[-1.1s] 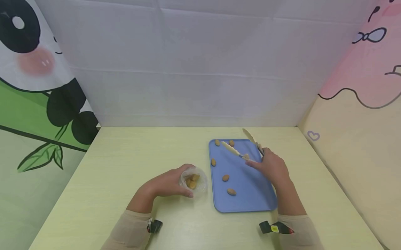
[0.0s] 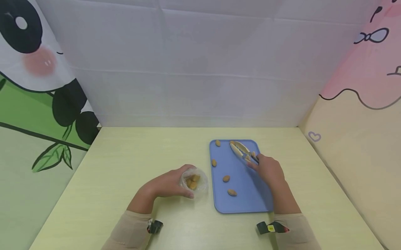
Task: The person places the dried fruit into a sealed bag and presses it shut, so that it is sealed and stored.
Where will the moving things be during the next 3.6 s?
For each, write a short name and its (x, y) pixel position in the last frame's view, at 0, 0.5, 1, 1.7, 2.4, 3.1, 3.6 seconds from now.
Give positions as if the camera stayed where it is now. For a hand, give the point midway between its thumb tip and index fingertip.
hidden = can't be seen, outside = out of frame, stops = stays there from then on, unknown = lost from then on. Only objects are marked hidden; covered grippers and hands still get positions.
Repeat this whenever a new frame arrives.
cream-tipped metal tongs: (248, 156) (254, 148) (257, 148) (248, 159) (233, 172) (233, 168) (249, 164)
almond: (232, 143) (235, 133) (233, 129) (216, 144) (197, 162) hidden hidden
right hand: (247, 164) (253, 156) (255, 155) (249, 167) (237, 179) (236, 177) (251, 174)

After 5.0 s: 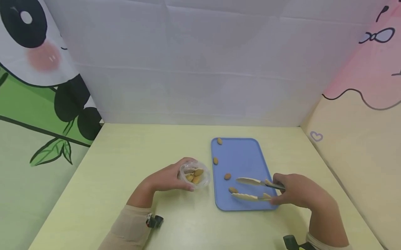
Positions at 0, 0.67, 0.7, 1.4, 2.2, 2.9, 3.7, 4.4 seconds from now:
cream-tipped metal tongs: (262, 190) (261, 193) (261, 192) (260, 193) (256, 177) (242, 166) (226, 169) (245, 164)
almond: (233, 190) (233, 189) (234, 189) (234, 190) (229, 169) (213, 153) hidden hidden
right hand: (268, 197) (267, 198) (267, 198) (266, 200) (261, 185) (248, 175) (231, 179) (249, 175)

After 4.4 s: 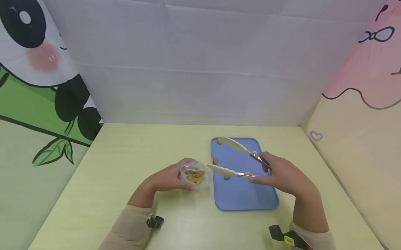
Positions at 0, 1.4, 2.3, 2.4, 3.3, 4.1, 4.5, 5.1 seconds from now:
cream-tipped metal tongs: (246, 164) (250, 178) (250, 164) (248, 164) (231, 168) (246, 162) (242, 164) (238, 165)
almond: (227, 176) (228, 175) (220, 153) (218, 153) hidden hidden hidden hidden
right hand: (250, 175) (255, 183) (255, 173) (253, 173) (237, 177) (248, 171) (244, 172) (240, 171)

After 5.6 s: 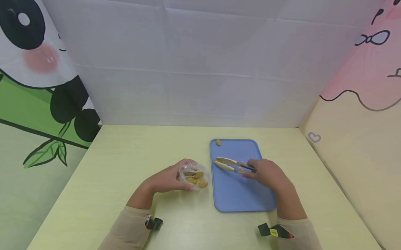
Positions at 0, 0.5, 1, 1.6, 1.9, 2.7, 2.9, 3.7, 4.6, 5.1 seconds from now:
cream-tipped metal tongs: (238, 167) (239, 162) (228, 171) (239, 157) (245, 153) (238, 152) (236, 152) (241, 149) (235, 169) (240, 164)
almond: (217, 160) (212, 151) (198, 168) hidden hidden hidden hidden hidden hidden hidden
almond: (218, 142) (218, 142) (218, 142) (218, 142) (218, 142) (218, 142) (218, 142) (221, 136) (199, 157) hidden
right hand: (241, 173) (242, 170) (233, 177) (240, 165) (246, 163) (239, 162) (237, 161) (243, 160) (242, 177) (243, 173)

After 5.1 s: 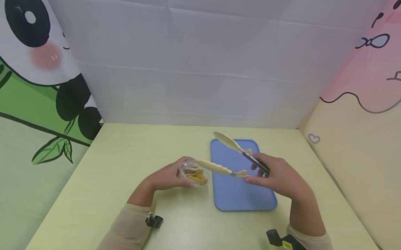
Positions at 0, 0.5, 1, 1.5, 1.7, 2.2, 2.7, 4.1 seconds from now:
cream-tipped metal tongs: (239, 163) (252, 157) (263, 152) (283, 157) (287, 160) (288, 169) hidden (286, 175)
right hand: (241, 172) (253, 166) (265, 164) (281, 167) (284, 170) (283, 175) unknown

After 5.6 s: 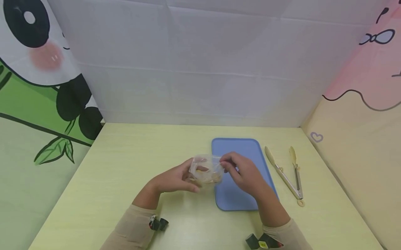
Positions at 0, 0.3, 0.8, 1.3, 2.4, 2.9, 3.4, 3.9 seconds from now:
left hand: (197, 173) (198, 174) (197, 177) (198, 176) (193, 156) (188, 150) stops
right hand: (216, 163) (219, 161) (226, 158) (232, 155) (225, 161) (220, 159) (203, 186) (203, 187)

